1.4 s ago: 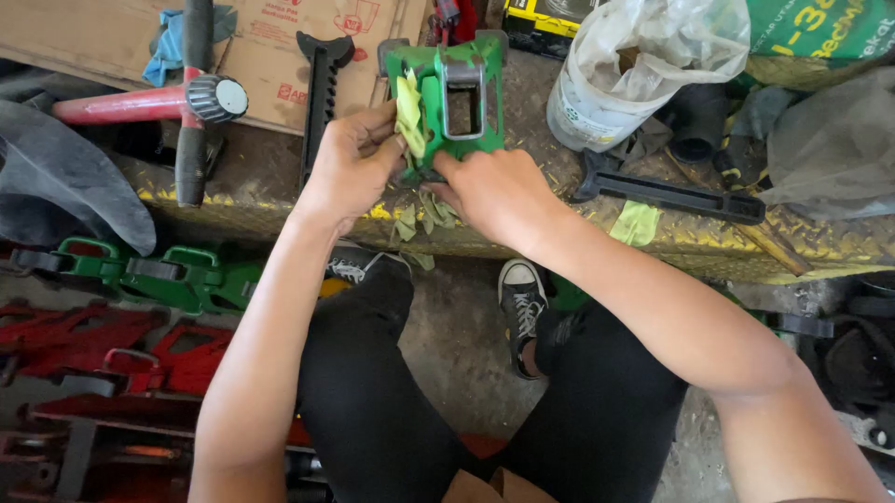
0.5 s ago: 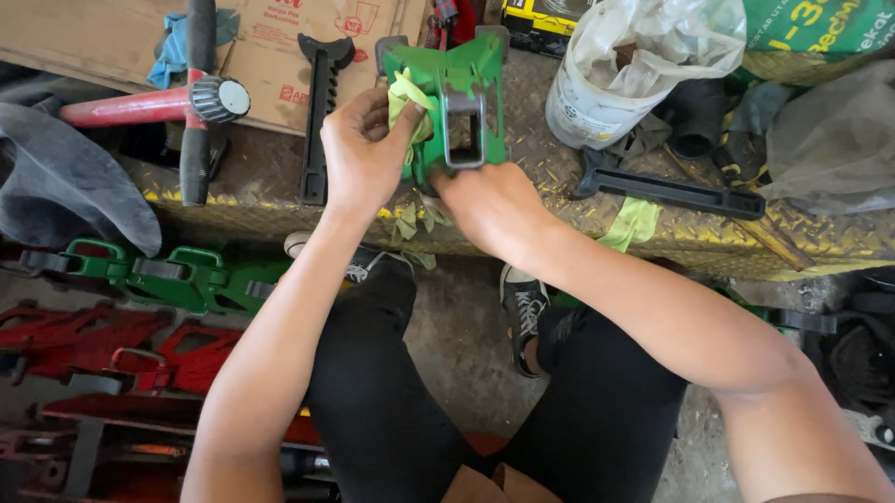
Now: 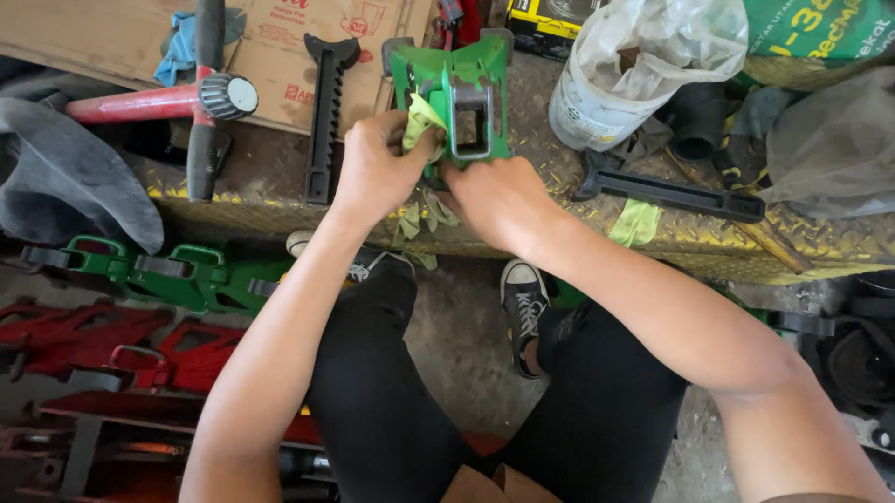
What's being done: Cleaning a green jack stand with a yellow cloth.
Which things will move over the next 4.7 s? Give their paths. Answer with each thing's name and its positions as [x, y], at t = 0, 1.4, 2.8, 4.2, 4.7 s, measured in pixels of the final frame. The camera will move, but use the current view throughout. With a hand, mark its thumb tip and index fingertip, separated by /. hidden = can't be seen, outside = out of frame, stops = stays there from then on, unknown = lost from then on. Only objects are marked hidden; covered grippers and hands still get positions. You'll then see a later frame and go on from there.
yellow cloth: [421, 122] [405, 142] [423, 163] [427, 170] [424, 183]
left hand: [432, 133]/[426, 124] [443, 161]/[453, 144] [458, 181]/[451, 192] [464, 163]/[479, 171] [444, 182]/[448, 213]
right hand: [445, 197]/[458, 178] [453, 170]/[466, 76] [475, 193]/[462, 68] [467, 202]/[466, 60] [447, 218]/[467, 74]

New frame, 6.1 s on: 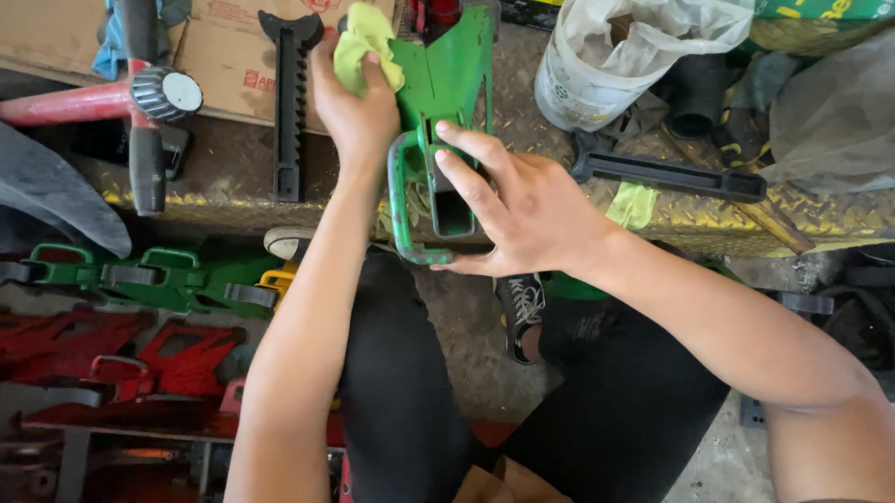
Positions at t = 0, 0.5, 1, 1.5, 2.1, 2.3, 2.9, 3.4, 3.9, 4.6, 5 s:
green jack stand: [442, 123] [442, 122] [444, 121] [440, 121] [436, 108] [435, 107] [437, 104] stops
yellow cloth: [366, 46] [365, 55] [381, 53] [379, 46] [405, 56] [403, 55] [404, 54] [423, 74] [411, 109] [422, 182] [423, 181]
left hand: [368, 54]/[340, 36] [368, 56]/[341, 64] [378, 59]/[364, 46] [366, 56]/[358, 42] [391, 68]/[385, 50] [390, 68]/[383, 51] [392, 69]/[391, 52] [414, 96]/[417, 69] [409, 113]/[409, 112] [406, 179]/[389, 166] [405, 174]/[383, 167]
right hand: [440, 265]/[443, 154] [442, 266]/[448, 150] [442, 265]/[449, 146] [444, 265]/[449, 145] [439, 247]/[452, 113] [439, 243]/[452, 106] [437, 241]/[455, 99] [439, 239]/[452, 99] [442, 234]/[458, 90] stops

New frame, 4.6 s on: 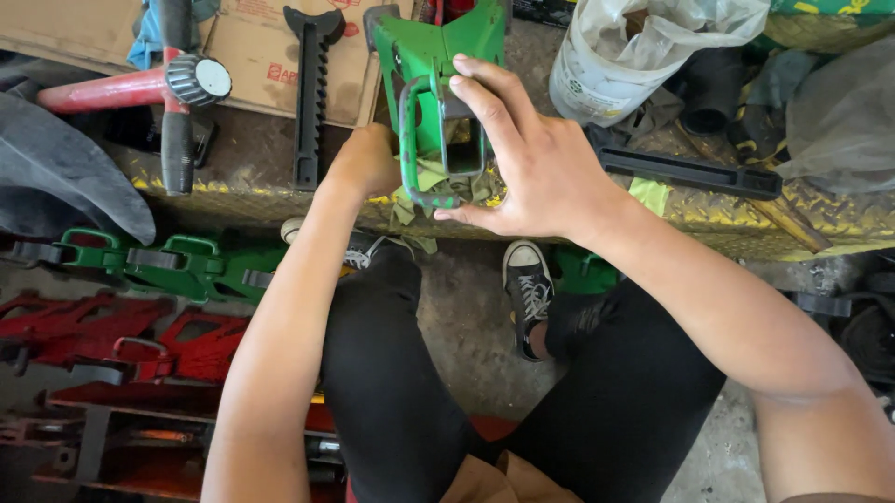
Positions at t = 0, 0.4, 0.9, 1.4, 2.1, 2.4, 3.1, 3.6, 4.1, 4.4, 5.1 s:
green jack stand: [445, 87] [445, 87] [446, 87] [443, 87] [444, 88] [444, 88] [443, 89] [443, 87] [441, 89] [441, 93] [441, 104]
yellow cloth: [428, 172] [429, 170] [429, 174] [429, 177] [431, 180] [431, 179] [429, 179] [425, 135] [405, 83] [404, 74] [404, 61]
left hand: [412, 168]/[396, 155] [411, 163]/[390, 156] [425, 174]/[397, 155] [432, 171]/[412, 150] [433, 171]/[418, 150] [434, 171]/[417, 151] [433, 171]/[416, 148] [443, 150]/[434, 111] [414, 105]/[420, 84] [408, 93]/[416, 77] [419, 90]/[416, 74]
right hand: [446, 217]/[463, 76] [447, 219]/[461, 79] [447, 222]/[463, 78] [448, 222]/[460, 79] [446, 223]/[461, 80] [448, 222]/[460, 80] [447, 224]/[460, 80] [444, 216]/[462, 68] [444, 217]/[458, 74] [442, 228]/[458, 83] [442, 236]/[454, 102]

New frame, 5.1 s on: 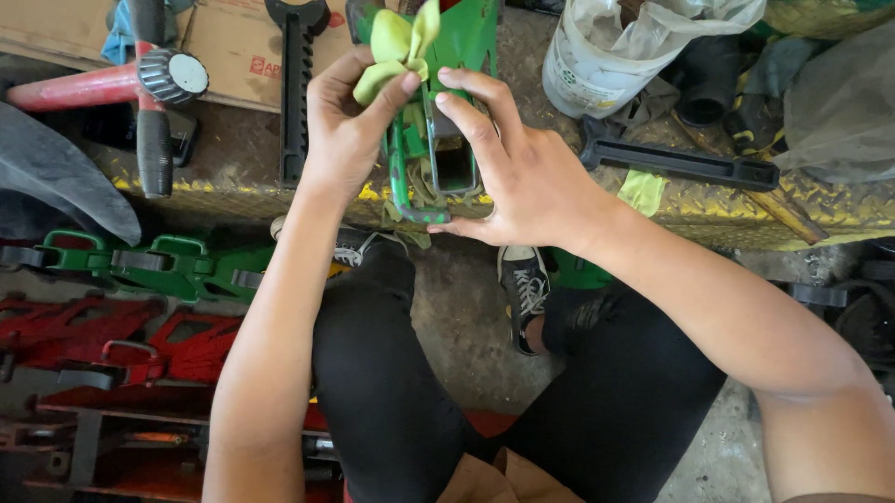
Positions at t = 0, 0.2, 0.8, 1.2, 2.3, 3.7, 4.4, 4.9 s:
yellow cloth: [396, 50] [394, 51] [385, 57] [386, 60] [392, 107] [397, 116] [399, 113] [403, 123]
left hand: [412, 81]/[409, 64] [413, 81]/[409, 67] [408, 73]/[402, 60] [407, 71]/[400, 63] [411, 92]/[417, 80] [365, 53]/[404, 76] [370, 51]/[398, 53] [387, 59]/[390, 85]
right hand: [438, 231]/[448, 93] [440, 230]/[449, 93] [442, 229]/[446, 91] [438, 230]/[451, 86] [433, 216]/[453, 68] [437, 228]/[441, 85] stops

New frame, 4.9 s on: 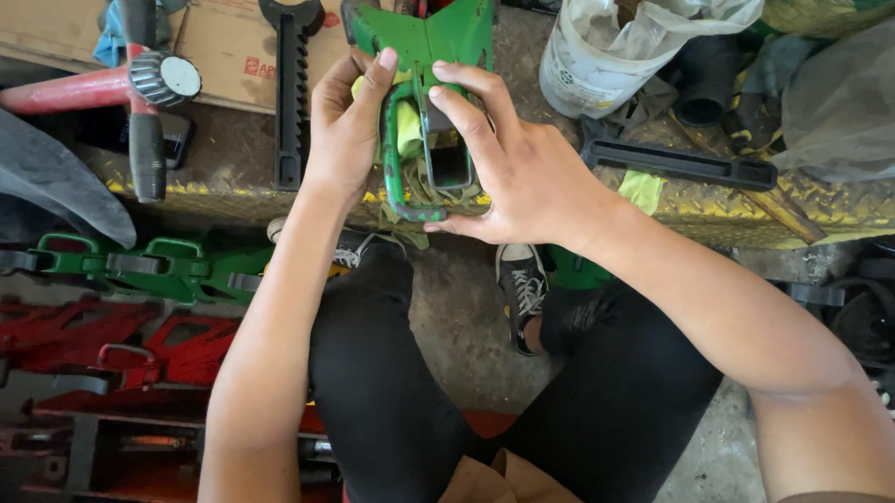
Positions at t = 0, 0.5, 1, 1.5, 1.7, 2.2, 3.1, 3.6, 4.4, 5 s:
yellow cloth: [403, 123] [404, 124] [384, 108] [384, 110] [383, 111] [383, 112] [389, 110] [389, 111] [390, 109] [376, 83]
left hand: [386, 58]/[389, 85] [381, 55]/[391, 83] [360, 111]/[387, 73] [375, 110]/[389, 77] [374, 110]/[388, 76] [367, 91]/[385, 69] [372, 76]/[390, 50] [370, 75]/[384, 48] [375, 71]/[401, 61] [402, 76]/[396, 42]

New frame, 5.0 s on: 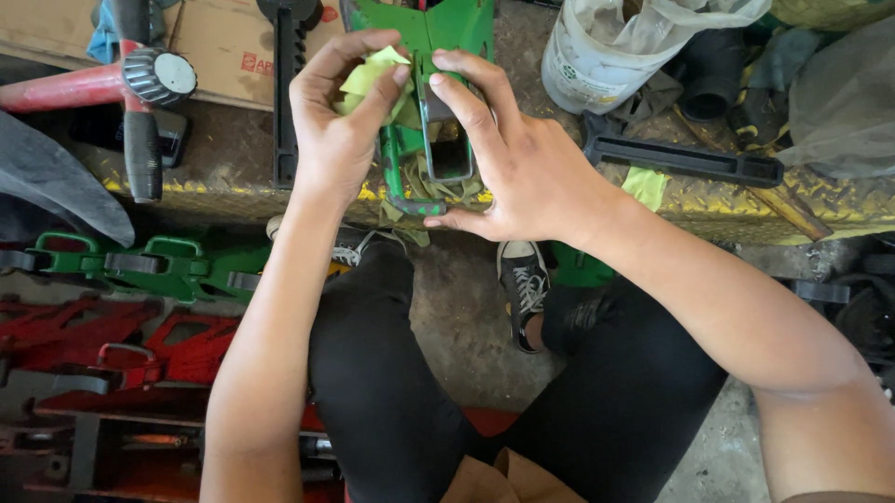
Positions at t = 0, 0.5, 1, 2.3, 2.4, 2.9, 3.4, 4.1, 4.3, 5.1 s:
green jack stand: [427, 84] [427, 85] [427, 83] [428, 81] [428, 81] [429, 83] [430, 93] [437, 97] [436, 98] [445, 113]
yellow cloth: [375, 81] [376, 93] [383, 94] [388, 136] [386, 121] [384, 142] [398, 71] [403, 79] [406, 78] [385, 45]
left hand: [401, 74]/[395, 40] [395, 70]/[393, 65] [392, 71]/[381, 76] [369, 107]/[362, 116] [365, 98]/[363, 93] [363, 105]/[363, 123] [386, 62]/[388, 50] [405, 76]/[397, 70] [408, 75]/[397, 58] [391, 39]/[385, 26]
right hand: [437, 227]/[445, 72] [437, 228]/[442, 74] [437, 224]/[442, 71] [436, 216]/[444, 65] [437, 217]/[445, 66] [437, 219]/[446, 68] [440, 235]/[444, 94] [443, 233]/[449, 92] [445, 233]/[450, 95] [459, 249]/[450, 137]

